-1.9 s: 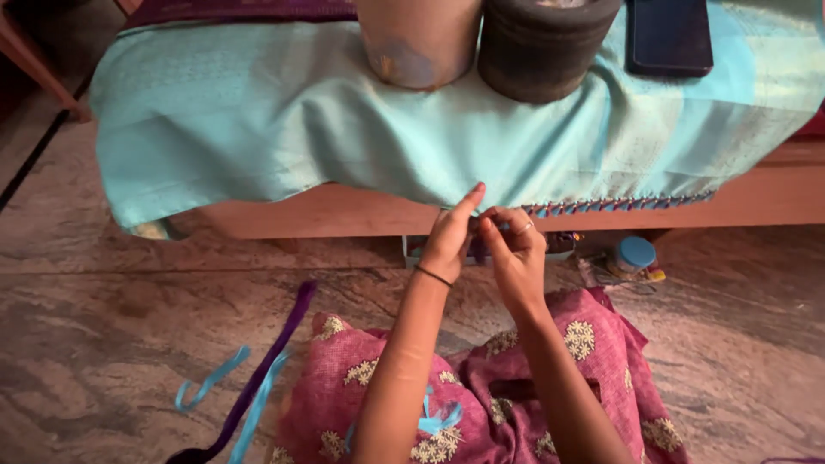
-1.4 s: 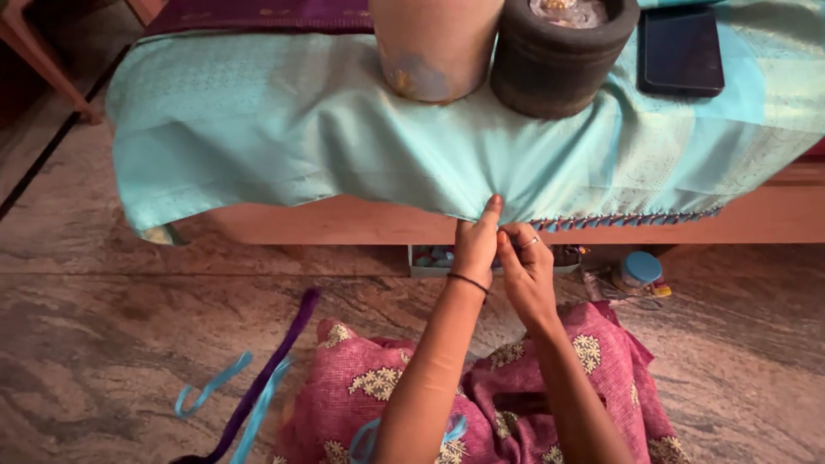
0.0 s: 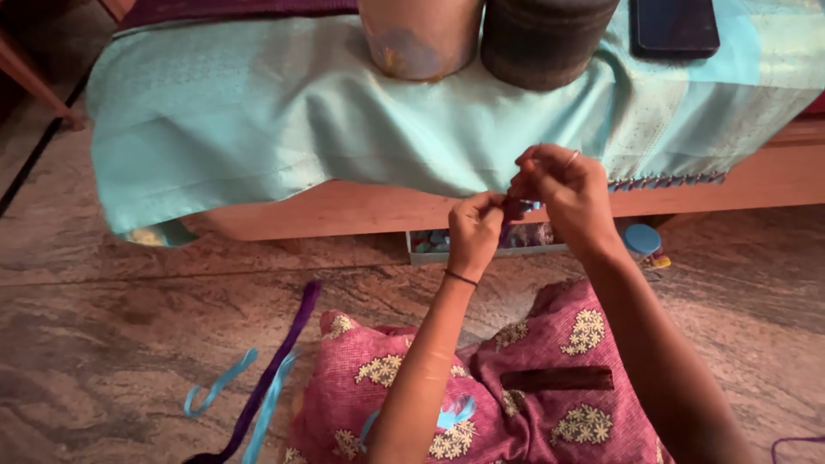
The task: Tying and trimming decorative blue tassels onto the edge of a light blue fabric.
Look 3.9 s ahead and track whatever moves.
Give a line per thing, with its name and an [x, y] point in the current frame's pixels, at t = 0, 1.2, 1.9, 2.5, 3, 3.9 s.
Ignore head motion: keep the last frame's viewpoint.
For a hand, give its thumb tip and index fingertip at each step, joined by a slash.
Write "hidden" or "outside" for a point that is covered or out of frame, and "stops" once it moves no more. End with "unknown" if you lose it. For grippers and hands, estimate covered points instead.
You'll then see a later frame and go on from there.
light blue fabric: [451, 119] [428, 119] [426, 115] [424, 112] [420, 114] [412, 113]
short purple thread bundle: [507, 229] [512, 176] [485, 231] [489, 225] [476, 222] [486, 207]
left hand: [500, 208]/[516, 204] [499, 204]/[508, 195] [479, 209]/[465, 218] [479, 212]/[466, 223] [475, 210]/[459, 220] [486, 186]/[488, 202]
right hand: [529, 163]/[520, 163] [566, 84]/[560, 79] [485, 327]/[466, 303] [505, 277]/[494, 264] [474, 307]/[470, 288] [488, 216]/[478, 214]

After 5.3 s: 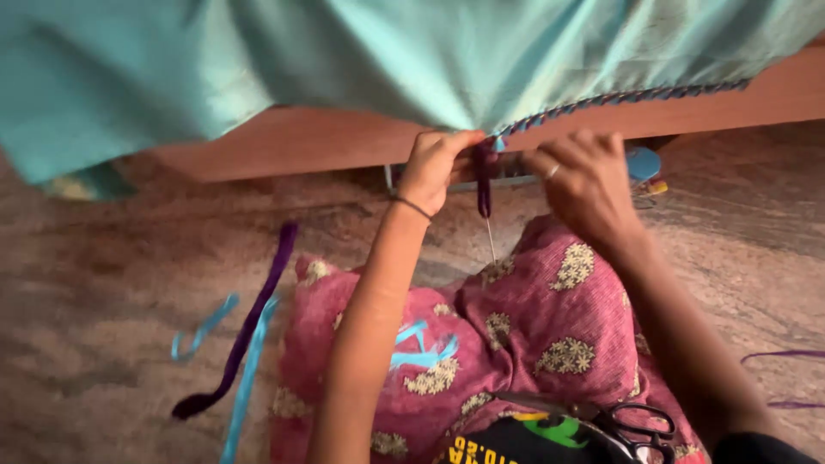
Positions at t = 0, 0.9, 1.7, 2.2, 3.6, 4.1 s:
light blue fabric: [406, 52] [397, 49] [400, 42] [395, 52] hidden [484, 96]
short purple thread bundle: [483, 180] [472, 167] [479, 175] [476, 152] hidden hidden
short blue thread bundle: hidden hidden hidden hidden [336, 331] [361, 347]
dark brown comb: [509, 165] [498, 190] [501, 308] stops
left hand: [474, 133]/[485, 140] [474, 133]/[485, 146] [475, 161]/[476, 158] [475, 136]/[482, 141] unknown
right hand: [553, 161]/[527, 152] [526, 195]/[508, 186] [479, 132]/[471, 146] [473, 153]/[460, 149] [344, 400]/[327, 393] [366, 435]/[363, 432]

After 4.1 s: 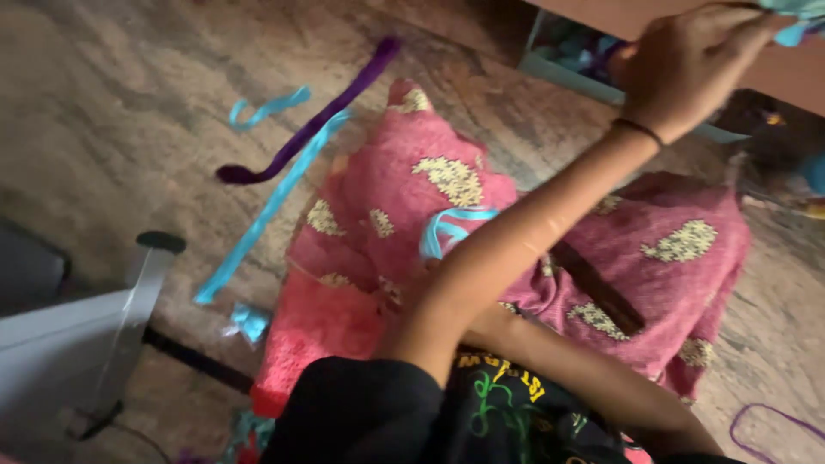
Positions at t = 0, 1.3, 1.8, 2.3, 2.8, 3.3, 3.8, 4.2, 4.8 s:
light blue fabric: [797, 8] outside outside outside outside outside outside outside outside
short purple thread bundle: hidden [766, 31] [768, 31] [785, 28] stops
left hand: [774, 18]/[755, 35] [785, 25]/[775, 24] [780, 29]/[773, 24] [782, 29]/[779, 24] [776, 30]/[773, 25] [779, 30]/[774, 29] [779, 32]/[773, 28] [772, 32]/[766, 33] [781, 32]/[774, 34]
right hand: [406, 314]/[402, 309] [749, 45]/[758, 34] [741, 45]/[754, 32] [743, 44]/[750, 30] [732, 47]/[733, 42] [736, 45]/[732, 44] [733, 44]/[732, 40] [728, 47]/[726, 48] [735, 47]/[762, 33]

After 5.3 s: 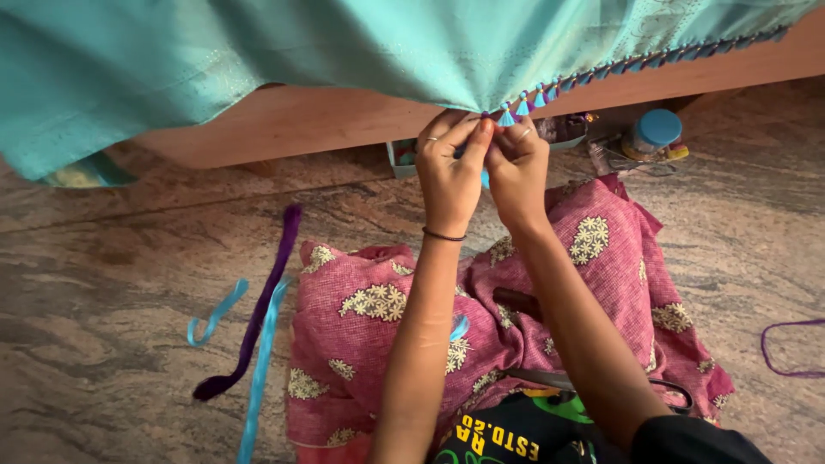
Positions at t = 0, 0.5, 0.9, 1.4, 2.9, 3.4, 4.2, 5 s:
light blue fabric: [406, 43] [406, 41] [400, 38] [400, 47] [401, 46] [389, 29] [391, 32] [400, 42]
short purple thread bundle: [489, 119] [490, 135] [485, 118] [485, 118] [487, 120] [484, 126] [482, 141] [485, 143]
right hand: [485, 136]/[487, 126] [486, 128]/[485, 125] [482, 130]/[480, 124] [484, 130]/[480, 124] [487, 124]/[491, 101] [528, 126]/[529, 119] [480, 141]/[487, 130] [487, 141]/[489, 132]

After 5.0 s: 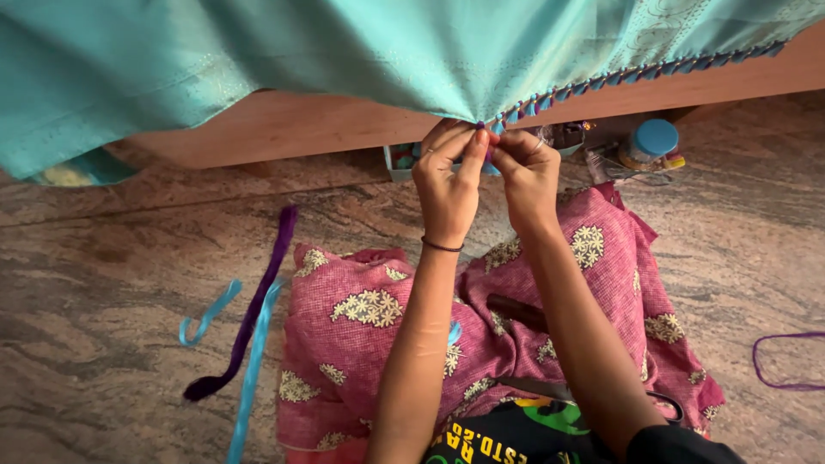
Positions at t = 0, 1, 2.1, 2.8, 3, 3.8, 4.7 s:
light blue fabric: [405, 48] [404, 49] [425, 27] [424, 42] [422, 33] [423, 21] [439, 23]
short purple thread bundle: [487, 150] [484, 131] hidden hidden hidden [526, 137] [520, 127]
short blue thread bundle: [491, 169] hidden [522, 200] hidden hidden hidden [511, 187]
left hand: [482, 131]/[487, 134] [481, 136]/[483, 133] [522, 136]/[530, 122] [550, 145]/[557, 130] [546, 143]/[550, 129] [521, 146]/[522, 136] [519, 138]/[523, 121]
right hand: [489, 147]/[491, 139] [478, 142]/[481, 137] [548, 69]/[544, 70] [616, 52]/[591, 58] [614, 46]/[584, 51] [533, 70]/[536, 72] [543, 80]/[546, 74]

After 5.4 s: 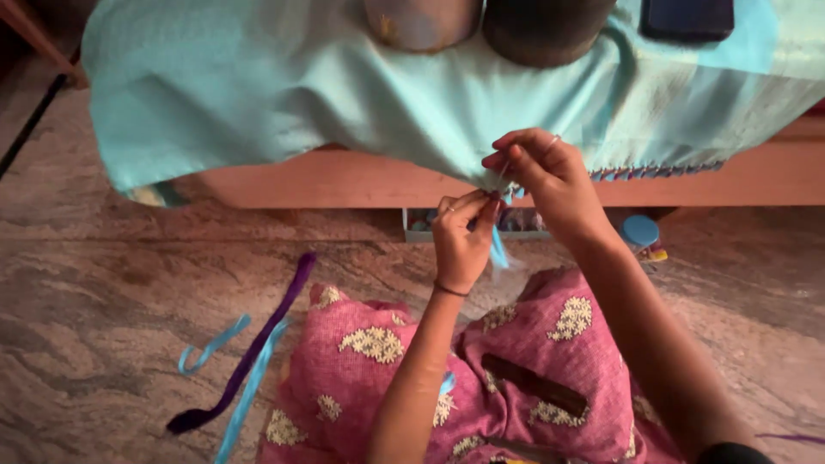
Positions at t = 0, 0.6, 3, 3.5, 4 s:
light blue fabric: [445, 97] [430, 110] [436, 121] stops
short purple thread bundle: [496, 204] [490, 225] stops
short blue thread bundle: [498, 245] [494, 235] [509, 184] [512, 144] [514, 158]
sewing needle: [503, 173] [502, 152] [551, 151] hidden hidden
right hand: [521, 142]/[506, 143] [503, 148]/[494, 148] [582, 114]/[567, 111] [608, 88]/[615, 112] unknown

